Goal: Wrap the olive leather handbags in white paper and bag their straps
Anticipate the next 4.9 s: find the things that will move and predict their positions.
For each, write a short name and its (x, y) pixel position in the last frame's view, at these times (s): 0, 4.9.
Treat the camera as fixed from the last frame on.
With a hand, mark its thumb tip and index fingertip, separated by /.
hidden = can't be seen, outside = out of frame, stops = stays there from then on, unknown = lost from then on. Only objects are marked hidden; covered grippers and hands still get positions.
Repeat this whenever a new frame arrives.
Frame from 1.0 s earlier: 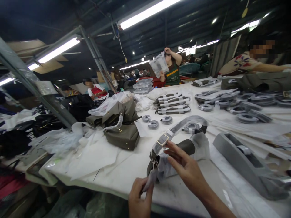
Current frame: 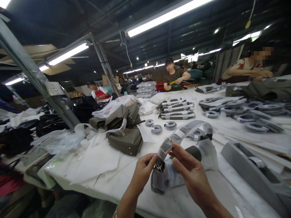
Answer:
paper-wrapped olive handbag: (183, 160) (171, 101)
left hand: (158, 156)/(161, 157) (180, 104)/(176, 98)

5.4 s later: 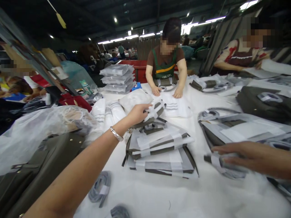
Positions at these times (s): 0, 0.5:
paper-wrapped olive handbag: (149, 115) (140, 109)
coiled strap in plastic wrap: (226, 165) (145, 124)
left hand: (146, 114)/(152, 105) (133, 108)/(135, 101)
right hand: (193, 128)/(192, 121) (144, 124)/(144, 120)

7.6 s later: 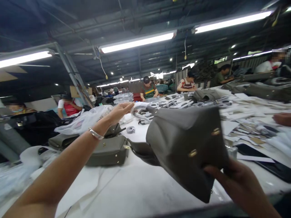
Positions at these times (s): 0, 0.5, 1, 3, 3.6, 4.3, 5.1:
olive leather handbag with gold clasp: (186, 145) (152, 173) (159, 172) (162, 174) stops
white wrapping paper sheet: hidden hidden hidden (147, 127) (152, 174) (156, 172) (160, 168)
left hand: (136, 104)/(135, 111) (140, 208)/(143, 171) (155, 202)/(157, 168) unknown
right hand: (199, 164)/(197, 155) (178, 180)/(170, 164) (179, 186)/(165, 164) (149, 120)/(150, 122) (164, 185)/(165, 188) (165, 182)/(156, 168) (166, 183)/(157, 169)

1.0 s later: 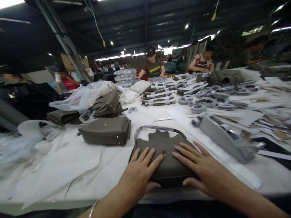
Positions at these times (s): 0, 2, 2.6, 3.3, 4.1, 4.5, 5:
white wrapping paper sheet: hidden (153, 110) (156, 161) (160, 158) (165, 156) (165, 158) (164, 158)
right hand: (186, 177)/(174, 154) (156, 102)/(157, 105) (170, 176)/(170, 177) (169, 170)/(160, 154) (171, 171)/(161, 156) (172, 169)/(164, 161) (173, 168)/(164, 163)

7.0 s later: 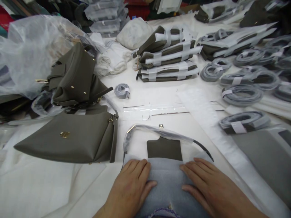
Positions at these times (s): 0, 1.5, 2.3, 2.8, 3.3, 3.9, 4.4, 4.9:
olive leather handbag with gold clasp: (169, 194) (169, 194) (169, 194) (169, 194) (169, 194) (169, 194) (171, 217) (170, 206)
white wrapping paper sheet: (168, 188) (168, 198) (167, 194) outside outside outside outside outside
left hand: (157, 183)/(152, 167) (155, 190)/(154, 174) (160, 183)/(151, 170) outside/(171, 195) outside/(177, 209) outside/(176, 209) outside/(176, 210) outside/(168, 216)
right hand: (184, 186)/(180, 171) (183, 183)/(179, 177) (176, 172)/(183, 175) (177, 174)/(183, 174) outside/(175, 194) (160, 148)/(161, 138) outside/(162, 213) outside/(163, 206)

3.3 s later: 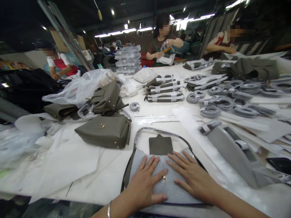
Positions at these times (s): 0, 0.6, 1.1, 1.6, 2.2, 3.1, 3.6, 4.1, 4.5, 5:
left hand: (166, 201)/(167, 170) (165, 201)/(167, 171) (166, 200)/(167, 172) (166, 200)/(162, 174) (162, 201)/(168, 194) (160, 201)/(166, 195) (160, 203)/(171, 198) (164, 210)/(174, 196) (163, 216)/(171, 198) (163, 204)/(168, 191)
right hand: (176, 182)/(167, 163) (159, 139)/(160, 135) (166, 168)/(158, 163) (168, 179)/(159, 171) (168, 179)/(159, 171) (172, 178)/(157, 172) (176, 176)/(159, 171) (169, 179)/(163, 180) (166, 176)/(165, 181) (179, 141)/(176, 141)

